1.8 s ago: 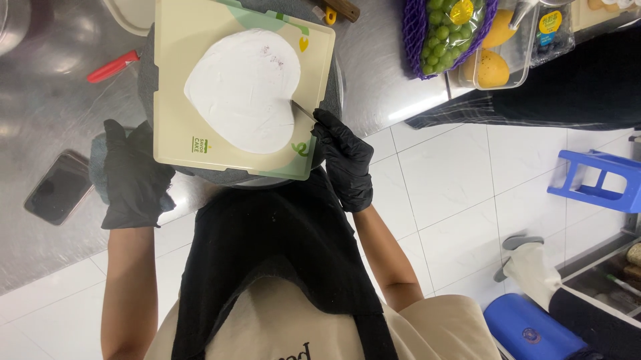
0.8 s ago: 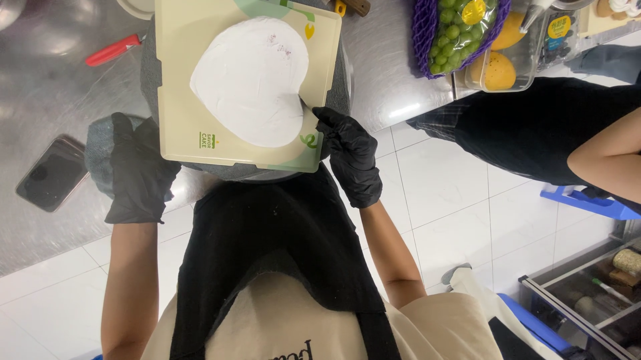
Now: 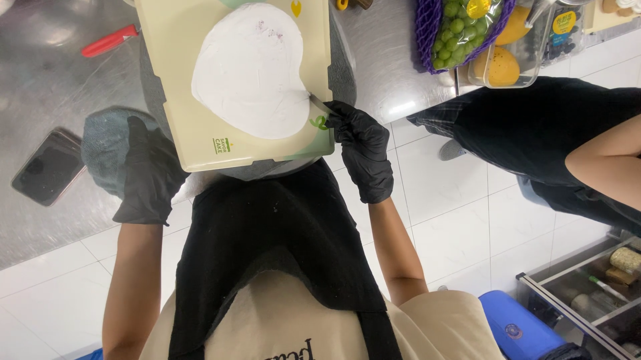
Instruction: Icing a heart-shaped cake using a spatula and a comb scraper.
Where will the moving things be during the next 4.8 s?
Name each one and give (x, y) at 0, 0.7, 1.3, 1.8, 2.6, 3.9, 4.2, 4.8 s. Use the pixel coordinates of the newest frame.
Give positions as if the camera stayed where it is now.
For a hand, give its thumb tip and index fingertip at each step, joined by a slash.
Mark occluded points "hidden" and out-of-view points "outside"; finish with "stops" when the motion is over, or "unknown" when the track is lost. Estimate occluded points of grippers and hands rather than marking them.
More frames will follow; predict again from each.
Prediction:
dark rectangular icing scraper: (322, 105) (326, 94) (313, 94) (319, 95) (319, 90) (313, 74) (302, 72) (317, 59)
white heart-shaped cake on square cream board: (250, 71) (250, 65) (246, 62) (244, 65) (250, 68) (242, 67) (240, 63) (239, 63)
round cake turntable with grey mat: (247, 78) (248, 78) (247, 73) (244, 71) (243, 75) (232, 75) stops
left hand: (136, 124)/(170, 126) (157, 130)/(207, 130) (170, 125)/(197, 122) (146, 120)/(189, 118) (150, 118)/(195, 118) (135, 123)/(185, 115) (133, 127)/(181, 122) (139, 127)/(188, 114)
right hand: (341, 126)/(332, 108) (343, 130)/(334, 102) (326, 117)/(324, 102) (334, 116)/(331, 102) (331, 112)/(329, 96) (324, 102)/(320, 86) (314, 101)/(312, 92) (338, 68)/(325, 59)

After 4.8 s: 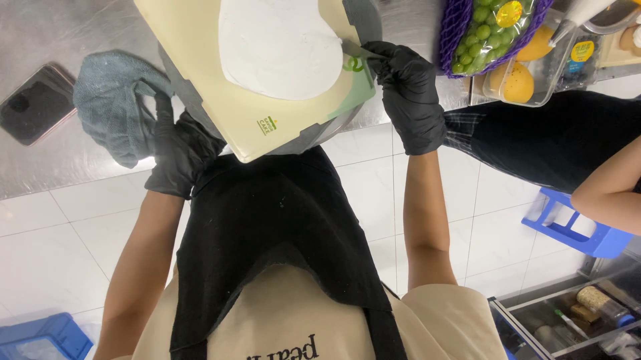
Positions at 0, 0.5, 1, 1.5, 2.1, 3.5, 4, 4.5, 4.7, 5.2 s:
dark rectangular icing scraper: (358, 51) (356, 55) (351, 65) (358, 59) (365, 71) (364, 59) (347, 70) (357, 68) (356, 62) (362, 76)
white heart-shaped cake on square cream board: (278, 42) (278, 42) (282, 44) (292, 47) (291, 45) (289, 43) (276, 43) (287, 46) stops
left hand: (156, 94)/(207, 87) (156, 87)/(196, 86) (146, 88)/(202, 81) (148, 85)/(202, 75) (185, 93)/(215, 93) (141, 89)/(194, 78) (148, 88)/(195, 81) (159, 111)/(196, 111) (169, 92)/(220, 88) (173, 94)/(230, 94)
right hand: (376, 64)/(367, 52) (367, 76)/(363, 63) (361, 89)/(359, 75) (368, 83)/(365, 70) (373, 96)/(370, 80) (376, 82)/(375, 66) (360, 91)/(358, 82) (369, 90)/(371, 74) (365, 86)/(367, 71) (369, 100)/(368, 83)

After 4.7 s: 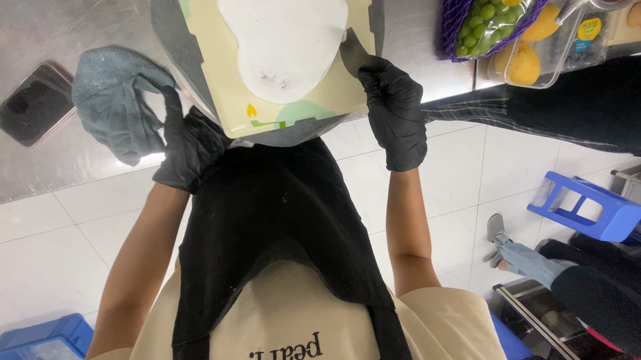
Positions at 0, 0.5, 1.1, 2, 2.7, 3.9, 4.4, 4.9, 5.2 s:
dark rectangular icing scraper: (354, 53) (360, 67) (361, 55) (366, 40) (353, 51) (365, 52) (397, 62) (457, 80) (344, 64)
white heart-shaped cake on square cream board: (284, 40) (283, 39) (289, 43) (289, 38) (277, 39) (289, 39) (292, 34) (289, 27) (291, 24)
left hand: (162, 89)/(215, 83) (166, 91)/(225, 89) (178, 95)/(223, 91) (177, 98)/(231, 91) (179, 93)/(220, 84) (166, 87)/(221, 83) (216, 109)/(236, 104) (122, 93)/(168, 86) (180, 106)/(203, 83)
right hand: (363, 78)/(365, 61) (367, 92)/(366, 75) (364, 81)/(364, 66) (372, 62)/(371, 51) (363, 75)/(362, 63) (373, 76)/(372, 62) (398, 86)/(402, 74) (493, 115)/(493, 74) (375, 66)/(380, 36)

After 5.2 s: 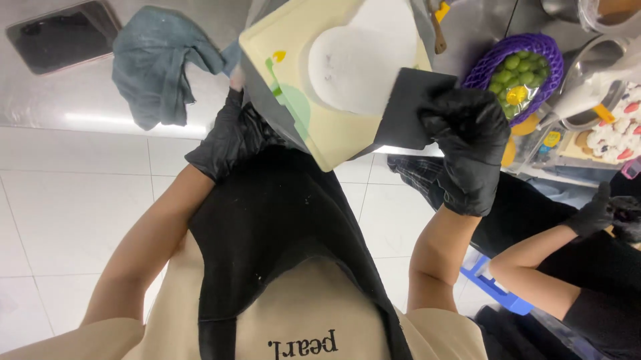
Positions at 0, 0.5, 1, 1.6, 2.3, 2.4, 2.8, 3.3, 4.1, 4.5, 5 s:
dark rectangular icing scraper: (414, 108) (353, 73) (353, 67) (396, 45) (342, 83) (356, 69) (354, 75) (382, 68) (362, 75) (365, 71) (396, 78)
white heart-shaped cake on square cream board: (365, 58) (364, 62) (365, 66) (371, 65) (371, 57) (371, 62) (373, 68) (373, 71) stops
round cake turntable with grey mat: (339, 66) (344, 68) (345, 72) (339, 70) (337, 70) (339, 71) (341, 71) (342, 72) (346, 75) (342, 75) (350, 73)
left hand: (240, 85)/(257, 72) (204, 61)/(246, 76) (227, 91)/(249, 100) (224, 85)/(248, 83) (235, 84)/(265, 84) (222, 75)/(265, 81) (222, 86)/(256, 94) (227, 85)/(262, 97) (216, 80)/(260, 102) (220, 87)/(269, 97) (218, 77)/(271, 94)
right hand: (437, 119)/(454, 99) (367, 73)/(391, 53) (366, 70)/(390, 54) (405, 45)/(435, 35) (362, 79)/(387, 70) (369, 71)/(394, 63) (372, 74)/(395, 66) (392, 73)/(417, 65) (376, 78)/(395, 67) (381, 73)/(403, 64) (408, 84)/(433, 81)

